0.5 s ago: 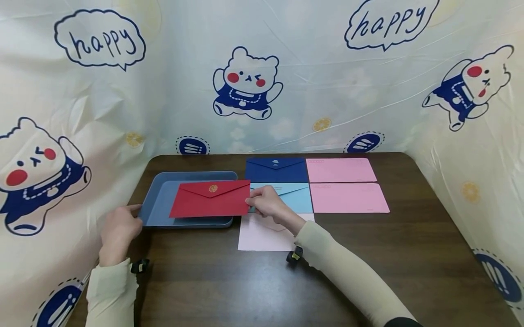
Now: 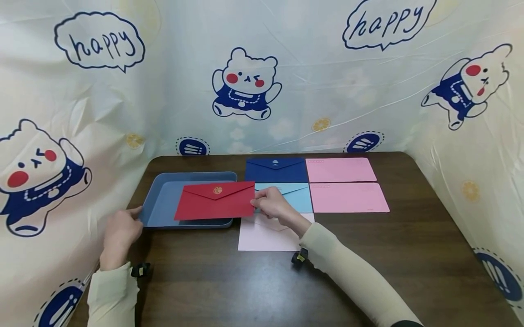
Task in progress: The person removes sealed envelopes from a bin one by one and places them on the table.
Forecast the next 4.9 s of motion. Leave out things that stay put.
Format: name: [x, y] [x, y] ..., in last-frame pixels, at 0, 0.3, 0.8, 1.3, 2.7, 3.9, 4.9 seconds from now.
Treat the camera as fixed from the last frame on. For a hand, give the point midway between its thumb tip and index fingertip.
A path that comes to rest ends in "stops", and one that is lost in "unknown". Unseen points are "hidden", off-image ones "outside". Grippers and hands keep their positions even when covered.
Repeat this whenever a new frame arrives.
red envelope with gold seal: [216, 201] [221, 202] [230, 205] [238, 205] [267, 205] [287, 214] [300, 221]
right hand: [242, 203] [247, 204] [257, 207] [266, 208] [297, 210] [315, 218] [329, 226]

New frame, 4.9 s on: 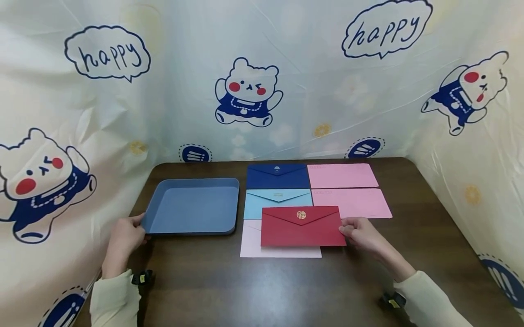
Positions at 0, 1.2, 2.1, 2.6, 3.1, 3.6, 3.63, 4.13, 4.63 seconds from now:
red envelope with gold seal: [302, 226] [316, 232] [325, 235] [331, 236] [339, 237] [349, 239] [350, 239] [356, 239] [360, 240]
right hand: [331, 231] [345, 238] [355, 242] [361, 244] [369, 243] [379, 243] [380, 243] [387, 245] [392, 245]

